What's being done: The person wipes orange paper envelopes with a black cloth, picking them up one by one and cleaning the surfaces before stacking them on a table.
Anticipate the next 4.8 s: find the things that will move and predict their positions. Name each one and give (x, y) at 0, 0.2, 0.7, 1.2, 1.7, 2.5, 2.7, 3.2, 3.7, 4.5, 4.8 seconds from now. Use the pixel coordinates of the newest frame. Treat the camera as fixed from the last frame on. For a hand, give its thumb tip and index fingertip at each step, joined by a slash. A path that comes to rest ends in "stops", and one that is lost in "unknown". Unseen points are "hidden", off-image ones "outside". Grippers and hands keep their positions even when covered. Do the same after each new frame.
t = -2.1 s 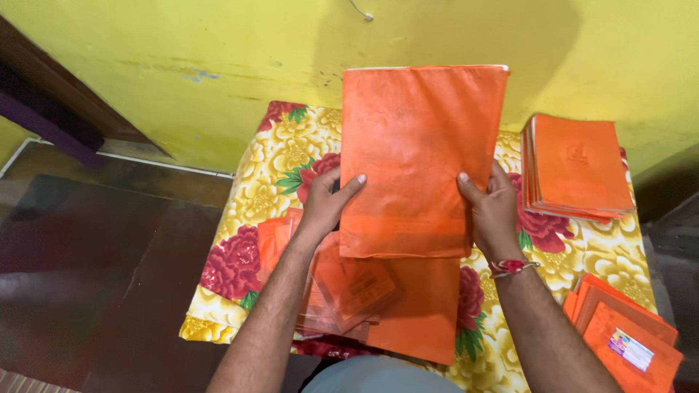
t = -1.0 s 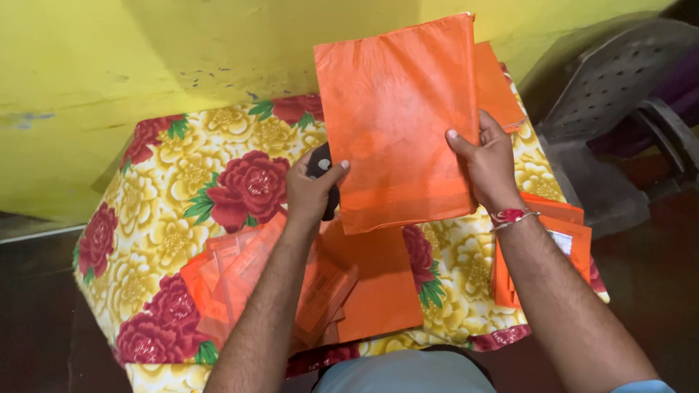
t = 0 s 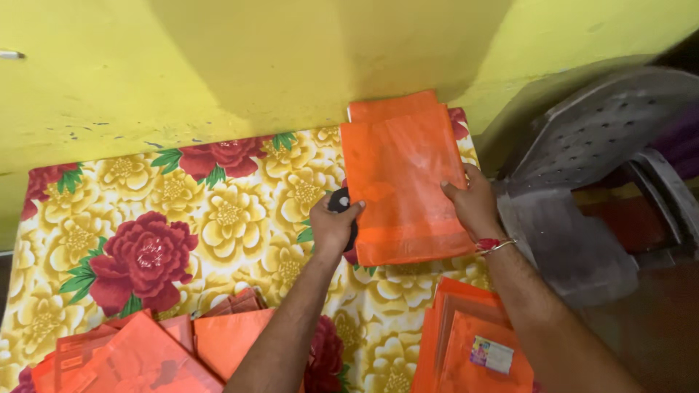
large plain orange envelope: (406, 186) (411, 177) (408, 162) stops
black polka-dot cloth: (341, 205) (352, 190) (383, 210) (381, 203) (382, 201) (282, 256) (222, 274) (119, 321) (147, 325) (142, 344) (110, 379)
printed orange envelope: (140, 364) (140, 364) (140, 364) (140, 364) (140, 364) (140, 364) (140, 364) (140, 364) outside (124, 367) (124, 373)
left hand: (361, 202)/(351, 201) (372, 188)/(361, 185) (397, 231)/(378, 192) (389, 227)/(376, 191) (391, 229)/(379, 189) (266, 258)/(281, 232) (205, 283)/(220, 246) (98, 333)/(94, 294) (149, 377)/(115, 361) (139, 392)/(130, 382) (125, 374)/(104, 359)
right hand: (442, 183)/(447, 169) (445, 171)/(453, 157) (444, 223)/(451, 177) (445, 219)/(445, 177) (444, 216)/(444, 172) (293, 280)/(294, 249) (199, 312)/(213, 280) (116, 334)/(134, 320) (152, 332)/(162, 319) (141, 345)/(150, 327) (130, 372)/(133, 325)

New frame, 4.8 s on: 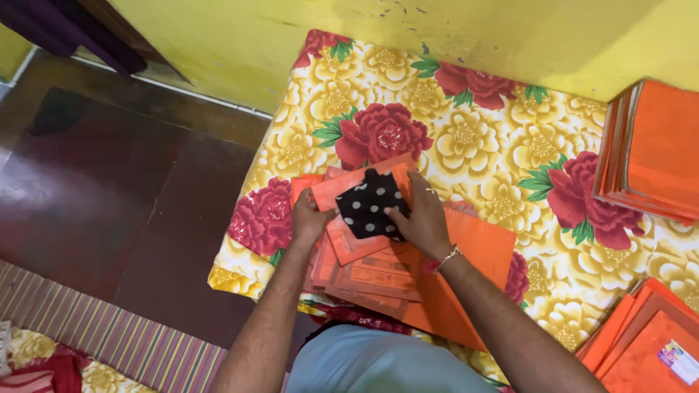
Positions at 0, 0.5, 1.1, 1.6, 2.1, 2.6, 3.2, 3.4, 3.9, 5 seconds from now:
black polka-dot cloth: (371, 205) (368, 197) (340, 189) (398, 180) (364, 214) (387, 197) (396, 188) (377, 189) (378, 215) (418, 125)
printed orange envelope: (364, 207) (378, 205) (379, 209) (364, 210) (371, 205) (372, 212) (360, 208) (364, 208) (367, 198) (373, 151)
left hand: (336, 210)/(323, 191) (342, 207)/(325, 190) (338, 216)/(325, 194) (337, 213)/(325, 192) (336, 212)/(323, 186) (339, 216)/(333, 206) (335, 211)/(328, 195) (344, 203)/(336, 174) (340, 201)/(340, 188) (370, 142)/(368, 122)
right hand: (388, 207)/(406, 173) (370, 223)/(362, 200) (335, 218)/(325, 192) (386, 191)/(390, 167) (365, 241)/(351, 215) (383, 220)/(377, 192) (397, 213)/(385, 184) (371, 211)/(365, 182) (375, 243)/(362, 219) (418, 136)/(439, 111)

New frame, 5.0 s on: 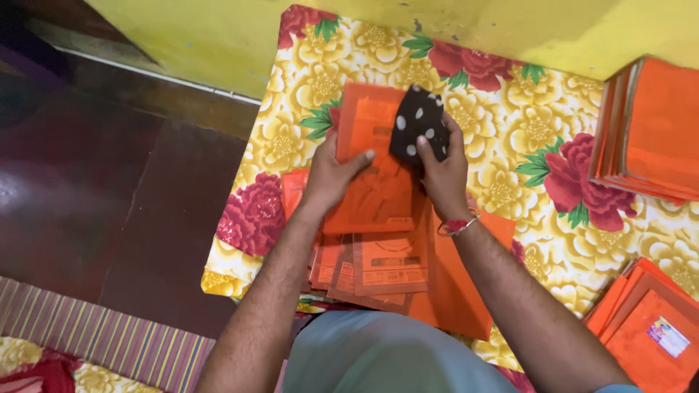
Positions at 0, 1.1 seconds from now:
black polka-dot cloth: (419, 129) (506, 100)
printed orange envelope: (374, 158) (438, 145)
left hand: (370, 150)/(366, 128) (415, 132)/(412, 117)
right hand: (420, 140)/(440, 113) (521, 101)/(511, 94)

